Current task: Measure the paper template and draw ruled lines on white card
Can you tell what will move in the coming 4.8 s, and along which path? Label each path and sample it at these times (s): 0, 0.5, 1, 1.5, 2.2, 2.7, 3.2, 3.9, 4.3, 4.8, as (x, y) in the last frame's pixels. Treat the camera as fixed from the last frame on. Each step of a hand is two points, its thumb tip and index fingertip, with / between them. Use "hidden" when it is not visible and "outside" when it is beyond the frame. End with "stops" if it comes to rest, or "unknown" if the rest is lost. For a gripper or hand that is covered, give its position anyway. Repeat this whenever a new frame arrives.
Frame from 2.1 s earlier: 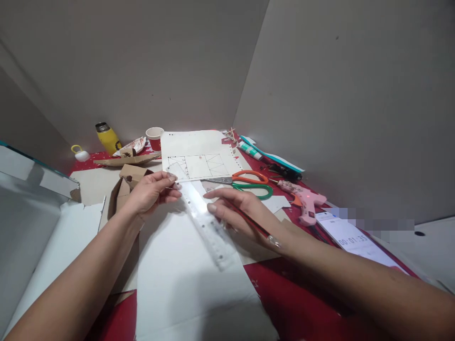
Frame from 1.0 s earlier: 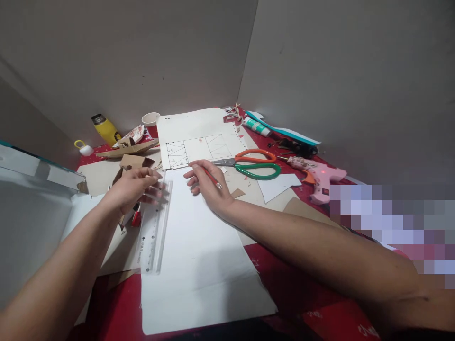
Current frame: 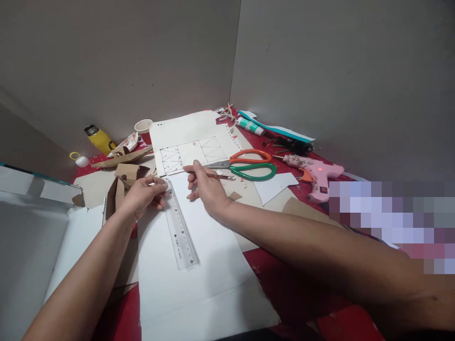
clear plastic ruler: (178, 227) (181, 225) (180, 226) (179, 227) (182, 228) (191, 210) (182, 161) (196, 178) (188, 184) (189, 178)
red pencil: (215, 175) (216, 176) (211, 178) (210, 176) (220, 174) (206, 180) (209, 172) (224, 173) (212, 177) (212, 172)
large white card sheet: (199, 262) (199, 262) (199, 262) (199, 262) (199, 262) (199, 262) (197, 255) (201, 268) (197, 260) (190, 253)
left hand: (173, 187)/(166, 186) (178, 186)/(167, 181) (173, 187)/(167, 178) (169, 188)/(165, 180) (169, 187)/(166, 180) (164, 180)/(156, 174) (178, 190)/(178, 186) (210, 235)/(200, 215) (212, 233)/(194, 199) (213, 234)/(194, 198)
right hand: (192, 158)/(184, 170) (191, 161)/(183, 170) (188, 167)/(182, 171) (189, 175)/(184, 171) (195, 162)/(189, 165) (176, 178)/(179, 170) (182, 168)/(170, 167) (198, 173)/(208, 180) (190, 177)/(195, 178) (192, 174)/(195, 175)

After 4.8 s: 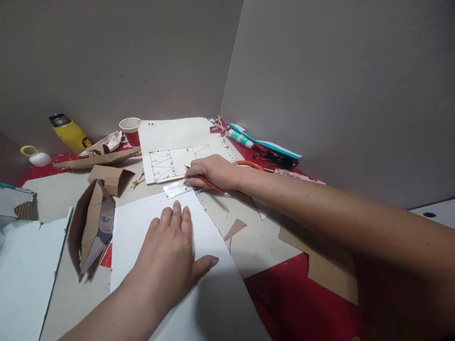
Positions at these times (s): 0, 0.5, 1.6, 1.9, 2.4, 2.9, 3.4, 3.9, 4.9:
clear plastic ruler: (181, 188) (178, 190) (207, 242) (205, 250) (166, 225) (145, 223) (148, 225) (158, 230) (163, 229)
red pencil: (208, 182) (205, 186) (246, 196) (244, 201) (237, 222) (202, 195) (191, 203) (191, 212) (192, 198)
large white card sheet: (178, 279) (181, 288) stops
left hand: (211, 256)/(188, 210) (208, 255)/(186, 210) (203, 222)/(191, 222) (200, 218)/(189, 221) (167, 198)/(168, 194) (158, 185)/(152, 197) (152, 188)/(156, 191) (167, 195)/(164, 198) (92, 128)/(88, 125)
right hand: (186, 183)/(188, 184) (182, 185)/(185, 183) (194, 205)/(203, 204) (190, 208)/(203, 207) (196, 203)/(196, 205) (182, 176)/(176, 180) (172, 182)/(169, 190) (159, 193)/(164, 194) (170, 190)/(171, 193)

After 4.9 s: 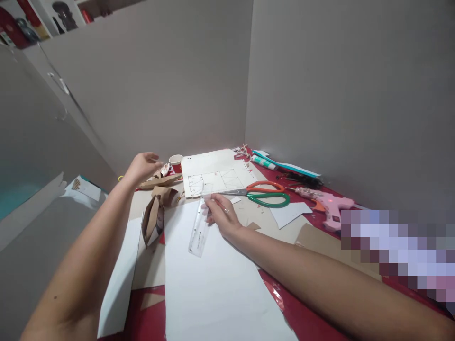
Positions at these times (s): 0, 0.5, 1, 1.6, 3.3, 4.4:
red pencil: (220, 206) (220, 205) (221, 208) (219, 203) (241, 189) (232, 201)
long narrow cardboard boat: (160, 182) (164, 180) (150, 172) (180, 163) hidden (142, 187)
left hand: (165, 165)/(161, 163) (152, 184)/(150, 180) (145, 187)/(142, 182) (173, 177)/(168, 183) unknown
right hand: (205, 198)/(206, 202) (204, 196)/(204, 201) (203, 198)/(203, 203) (206, 191)/(209, 186) (217, 177)/(216, 182) (214, 189)/(211, 189)

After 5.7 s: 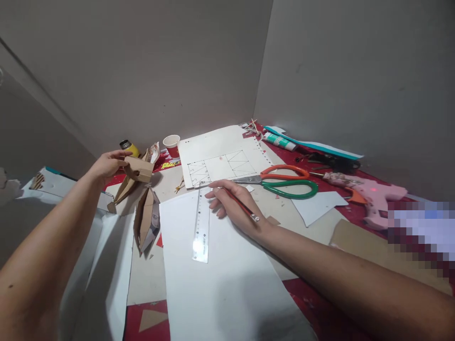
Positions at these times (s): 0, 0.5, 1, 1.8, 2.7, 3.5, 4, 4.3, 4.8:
clear plastic ruler: (203, 224) (203, 224) (203, 224) (193, 235) (176, 245) stops
red pencil: (239, 202) (236, 203) (241, 200) (234, 200) (284, 224) (286, 224) (277, 178) (273, 156) (267, 162)
large white card sheet: (224, 270) (224, 270) (224, 270) (234, 287) (221, 273) stops
paper template with triangle drawings: (220, 156) (220, 156) (220, 156) (220, 156) (220, 156) (214, 146) (188, 120) (201, 149) (204, 172)
wide cardboard hull with printed inside: (146, 221) (146, 221) (137, 208) (128, 195) stops
left hand: (130, 165)/(135, 154) (147, 200)/(138, 198) unknown
right hand: (214, 189)/(209, 187) (212, 192)/(207, 190) (217, 188)/(213, 184) (214, 190)/(213, 188) (254, 209)/(244, 201) (245, 202)/(238, 200) (236, 144)/(231, 153) (231, 156)/(230, 152) (234, 167)/(230, 163)

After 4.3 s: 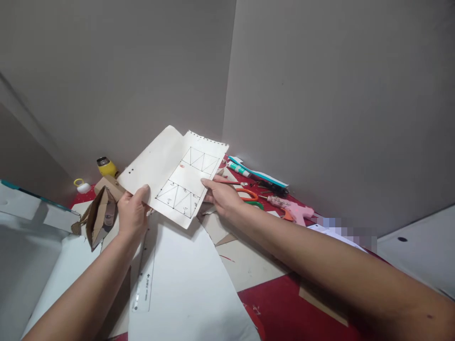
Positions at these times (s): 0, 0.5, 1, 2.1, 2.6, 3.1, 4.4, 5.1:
clear plastic ruler: (146, 262) (146, 262) (146, 262) (150, 236) (170, 226) (173, 230) stops
red pencil: (231, 183) (227, 187) (216, 179) (219, 184) (218, 211) (220, 217) stops
paper template with triangle drawings: (174, 174) (177, 193) (182, 195) (185, 203) (179, 236) (183, 238) stops
left hand: (148, 185)/(146, 184) (152, 197)/(151, 192) (154, 206)/(143, 209) (147, 201)/(144, 202) (170, 213)/(167, 207) (172, 217)/(165, 199) stops
right hand: (201, 180)/(200, 177) (204, 189)/(201, 186) (200, 182)/(199, 180) (203, 189)/(201, 185) (200, 211)/(198, 206) (202, 213)/(197, 208) stops

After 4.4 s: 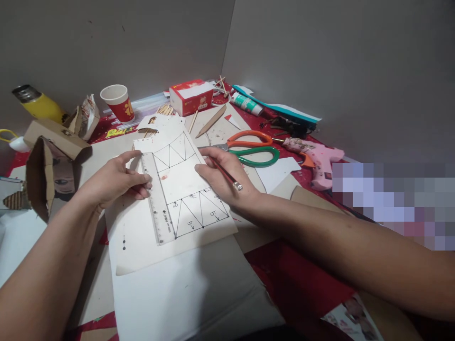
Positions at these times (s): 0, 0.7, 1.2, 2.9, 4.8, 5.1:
clear plastic ruler: (158, 198) (159, 199) (158, 200) (166, 178) (162, 186) (157, 188)
red pencil: (225, 172) (224, 172) (224, 173) (232, 186) (225, 218) (228, 222)
paper template with triangle drawings: (171, 204) (171, 202) (170, 204) (162, 230) stops
left hand: (151, 181)/(140, 154) (151, 179)/(140, 155) (148, 178)/(141, 154) (156, 193)/(154, 180) (148, 193)/(153, 186) (135, 194)/(136, 189)
right hand: (198, 168)/(194, 160) (198, 168)/(192, 161) (195, 169)/(191, 161) (197, 174)/(195, 181) (194, 196)/(180, 192) (199, 200)/(178, 190)

